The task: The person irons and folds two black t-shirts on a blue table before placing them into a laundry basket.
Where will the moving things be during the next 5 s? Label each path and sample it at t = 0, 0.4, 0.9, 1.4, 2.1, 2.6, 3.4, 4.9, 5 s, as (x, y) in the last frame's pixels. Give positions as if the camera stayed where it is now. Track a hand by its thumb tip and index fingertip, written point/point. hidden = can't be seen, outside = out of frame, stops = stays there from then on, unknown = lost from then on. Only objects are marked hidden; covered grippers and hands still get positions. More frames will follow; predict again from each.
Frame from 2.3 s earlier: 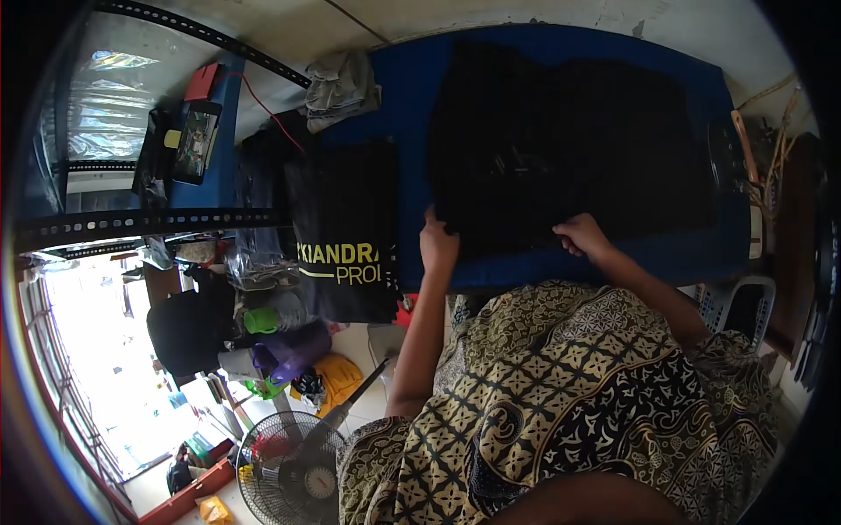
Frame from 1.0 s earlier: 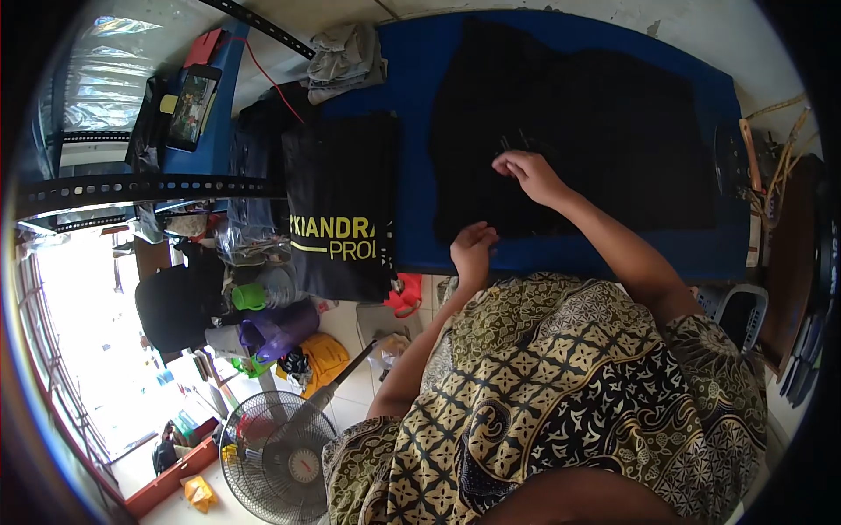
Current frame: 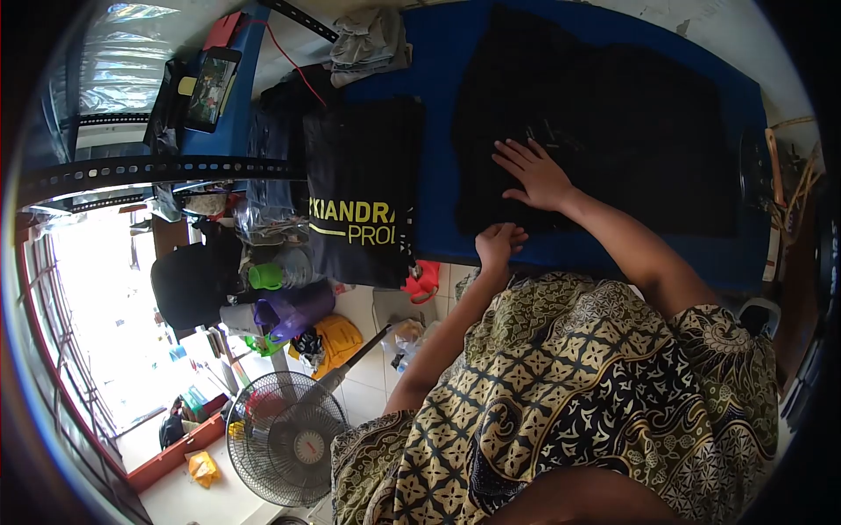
black t-shirt: (591, 138) (603, 134) (610, 130) (600, 99) (596, 131) (577, 170) (594, 123) (614, 146) (617, 161)
steam iron with wooden handle: (757, 171) (757, 171) (757, 171) (757, 168) (756, 164) (497, 142) (592, 178) (763, 162) (763, 162)
left hand: (510, 223)/(513, 222) (501, 168)/(488, 144) (459, 113)/(444, 120) (453, 125)/(441, 123) (466, 223)/(456, 232) (455, 245)/(445, 241) (499, 187)/(483, 167) (448, 102)/(437, 90) (452, 136)/(443, 124)
right hand: (507, 189)/(499, 156) (549, 204)/(546, 168) (676, 136)/(680, 111) (702, 71)/(695, 50) (764, 142)/(765, 158) (506, 124)/(516, 108) (612, 176)/(619, 166) (758, 137)/(763, 132) (758, 168)/(763, 162)

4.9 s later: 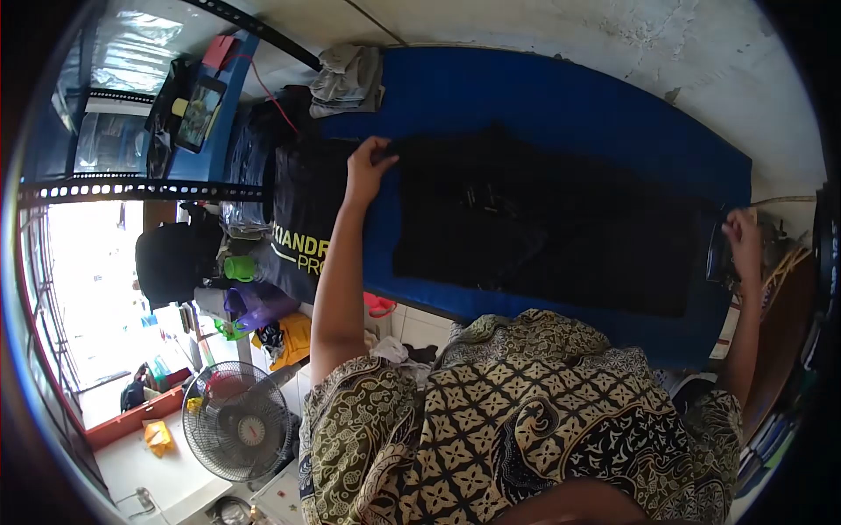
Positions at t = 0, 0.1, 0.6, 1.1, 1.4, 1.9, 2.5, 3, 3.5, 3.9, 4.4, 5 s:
black t-shirt: (545, 223) (546, 238) (525, 246) (543, 257) (565, 245) (575, 250) (595, 241) (556, 254) (535, 259) (557, 250) (542, 254) (528, 246)
steam iron with wooden handle: (721, 252) (721, 252) (721, 252) (721, 252) (721, 252) (721, 252) (730, 241) (692, 246) (591, 259) (708, 250) (715, 256) (715, 256)
left hand: (396, 159)/(387, 147) (394, 192)/(388, 180) (407, 179)/(400, 173) (422, 184)/(416, 170) (547, 278)/(555, 253) (546, 281)/(554, 279) (538, 280)/(546, 276) (511, 286)/(521, 278) (455, 281)/(449, 272) (448, 283)/(428, 285) (401, 300)/(401, 291) (419, 217)/(417, 210)
right hand: (726, 226)/(733, 223) (717, 259)/(724, 255) (503, 197)/(519, 195) (523, 313)/(517, 301) (647, 292)/(654, 267) (684, 278)/(683, 258) (727, 235)/(748, 223) (709, 246)/(710, 246) (610, 265)/(617, 258) (724, 251)/(727, 254) (528, 297)/(520, 291) (524, 227)/(534, 222)

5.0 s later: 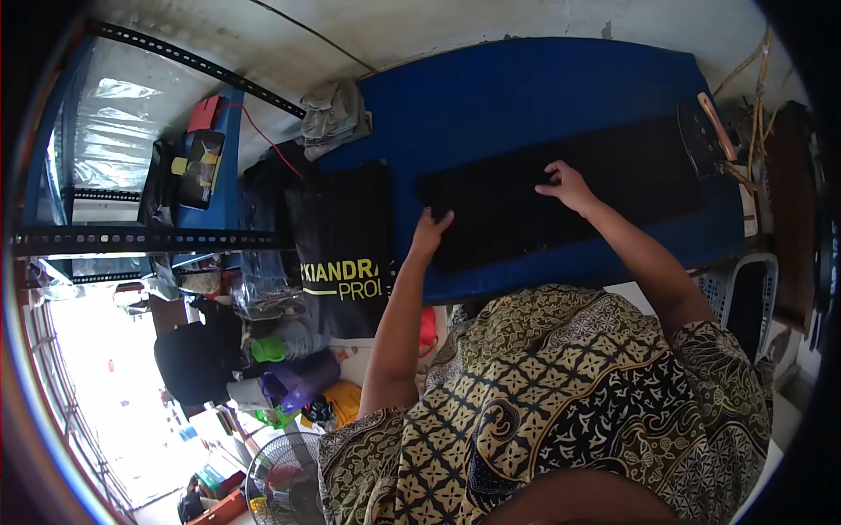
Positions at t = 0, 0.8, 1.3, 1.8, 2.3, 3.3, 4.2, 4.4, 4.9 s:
left hand: (444, 212)/(438, 209) (481, 205)/(460, 185) (486, 207)/(459, 183) (487, 208)/(459, 183) (479, 203)/(455, 182) (441, 191)/(426, 179) (455, 193)/(437, 175) (486, 211)/(471, 184) (428, 191)/(413, 183)
right hand: (541, 179)/(547, 174) (516, 186)/(513, 169) (513, 183)/(513, 169) (517, 169)/(504, 151) (545, 179)/(550, 164) (538, 209)/(537, 176) (523, 193)/(525, 149) (617, 153)/(625, 110) (707, 107)/(711, 119)

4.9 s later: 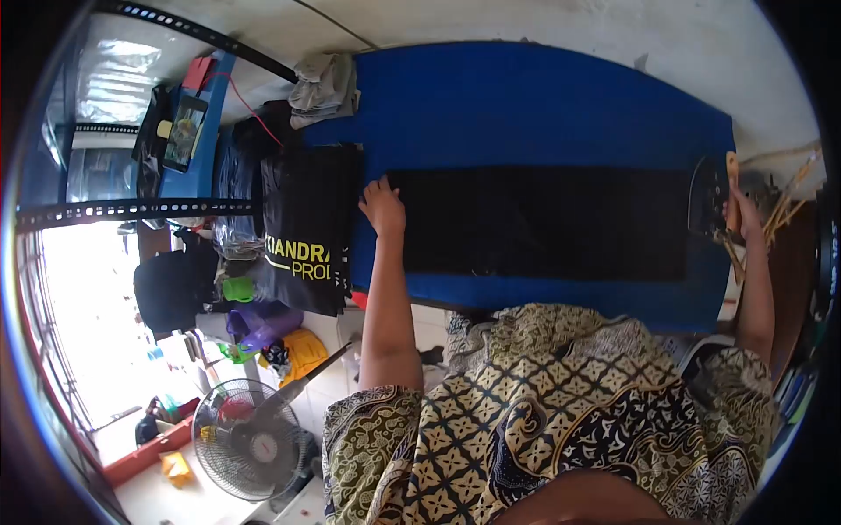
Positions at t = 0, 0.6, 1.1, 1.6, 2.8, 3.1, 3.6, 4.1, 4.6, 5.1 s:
black t-shirt: (539, 220) (542, 214) (542, 214) (542, 214) (483, 221) (478, 216) (559, 215) (544, 210) (550, 214) (543, 210)
steam iron with wooden handle: (711, 197) (427, 227) (601, 207) (717, 217) stops
left hand: (395, 188)/(383, 176) (400, 247)/(384, 228) (460, 237)/(455, 212) (564, 204)/(559, 167) (388, 192)/(394, 183) (414, 204)/(408, 190) (544, 229)/(545, 212) (548, 260)/(571, 239) (553, 261)/(571, 240) (552, 257)/(561, 248)
right hand: (726, 182)/(726, 194) (435, 223)/(455, 196) (617, 197)/(627, 203) (722, 217)/(734, 216) (531, 177)/(534, 162) (441, 236)/(463, 202) (699, 242)/(712, 221) (668, 263)/(682, 252) (667, 194)/(667, 175) (664, 278)/(665, 254)

